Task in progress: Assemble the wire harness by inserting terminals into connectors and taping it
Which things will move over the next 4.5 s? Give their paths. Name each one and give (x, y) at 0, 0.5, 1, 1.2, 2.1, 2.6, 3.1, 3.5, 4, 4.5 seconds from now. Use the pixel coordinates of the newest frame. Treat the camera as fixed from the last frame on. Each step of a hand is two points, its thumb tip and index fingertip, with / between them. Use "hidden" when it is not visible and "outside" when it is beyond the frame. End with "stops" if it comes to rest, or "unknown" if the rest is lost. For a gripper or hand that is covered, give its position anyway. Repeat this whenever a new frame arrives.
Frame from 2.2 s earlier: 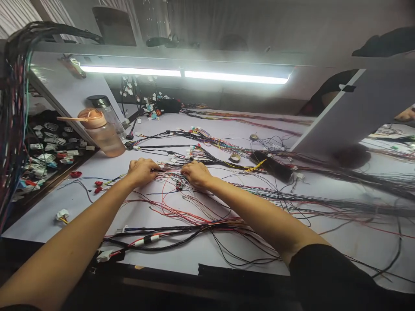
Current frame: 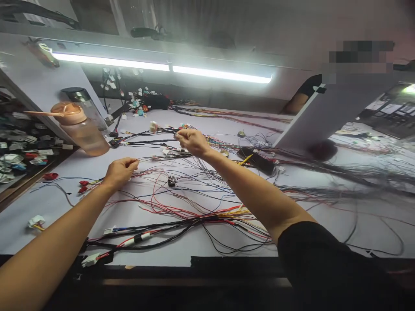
large white connector with multicolored wires: (154, 126) (149, 119) (117, 160) (110, 168) (105, 187) (103, 196) (102, 194) (163, 173) (161, 166) (156, 169)
black-taped harness with long loose wires: (200, 219) (200, 219) (200, 218) (199, 211) (214, 206) (206, 207) stops
left hand: (142, 163)/(139, 160) (166, 127)/(176, 131) (136, 159)/(143, 159) (126, 164)/(135, 162) (119, 183)/(128, 180) (124, 195)/(125, 193) (126, 195)/(127, 196) (168, 179)/(170, 183) (166, 176)/(171, 179) (165, 179)/(168, 181)
right hand: (173, 135)/(174, 141) (175, 152)/(175, 155) (206, 227)/(199, 221) (207, 224)/(198, 227) (224, 197)/(219, 191) (203, 201)/(203, 202) (185, 183)/(183, 183) (180, 179)/(179, 183) (179, 180)/(176, 182) (178, 179)/(176, 181)

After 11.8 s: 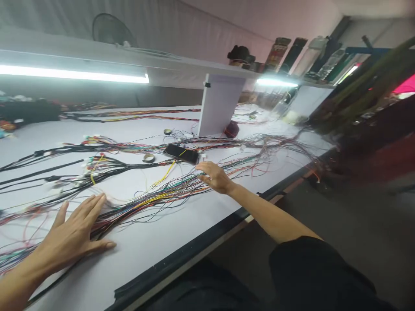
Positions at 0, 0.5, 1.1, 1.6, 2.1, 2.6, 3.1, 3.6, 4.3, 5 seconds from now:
black-taped harness with long loose wires: (107, 220) (100, 223) (63, 252) (61, 258) (63, 263) stops
left hand: (111, 234)/(105, 195) (108, 223)/(114, 212) (30, 299)/(18, 273) outside outside outside outside outside unknown
right hand: (199, 178)/(195, 169) (177, 197)/(168, 190) (122, 237)/(116, 213) (124, 233)/(114, 218) (122, 239)/(111, 228) (122, 239)/(112, 228) (123, 239)/(113, 228) (122, 240)/(112, 229) (94, 231)/(96, 226) outside

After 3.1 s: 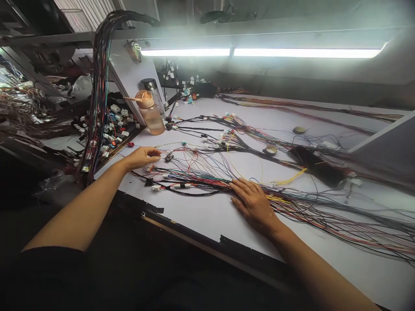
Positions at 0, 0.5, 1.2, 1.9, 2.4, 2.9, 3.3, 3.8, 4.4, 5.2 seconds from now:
large white connector with multicolored wires: (148, 155) (144, 155) (122, 131) (171, 142) (213, 152) (284, 120) outside (218, 150) (196, 173) (192, 149)
black-taped harness with long loose wires: (222, 188) (222, 188) (222, 188) (222, 188) (222, 188) (222, 188) (222, 188) (221, 193) (217, 198) (218, 201)
left hand: (162, 159)/(162, 155) (150, 162)/(152, 154) (130, 136)/(125, 122) unknown
right hand: (234, 198)/(229, 185) (233, 198)/(229, 185) (224, 179)/(224, 176) (208, 241)/(205, 200) (252, 200)/(243, 219) unknown

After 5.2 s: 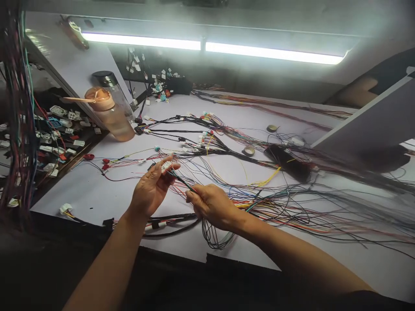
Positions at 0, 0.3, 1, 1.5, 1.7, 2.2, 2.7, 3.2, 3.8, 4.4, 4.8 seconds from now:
large white connector with multicolored wires: (167, 166) (168, 156) (173, 160) (173, 160) (173, 160) (172, 161) (167, 159) (165, 165) (154, 156) (154, 156) (159, 157)
left hand: (159, 164)/(170, 159) (160, 152)/(169, 151) (164, 155)/(175, 160) (164, 156)/(176, 160) (163, 157)/(176, 160) (162, 160)/(176, 159) (157, 156)/(171, 158) (157, 158)/(171, 164) (144, 152)/(157, 153) (141, 153)/(157, 152) (147, 153)/(162, 153)
right hand: (186, 193)/(189, 204) (189, 175)/(193, 188) (195, 189)/(192, 193) (194, 190)/(190, 195) (193, 190)/(191, 195) (192, 193)/(191, 196) (190, 195)/(189, 198) (190, 184)/(187, 197) (180, 157)/(180, 157) stops

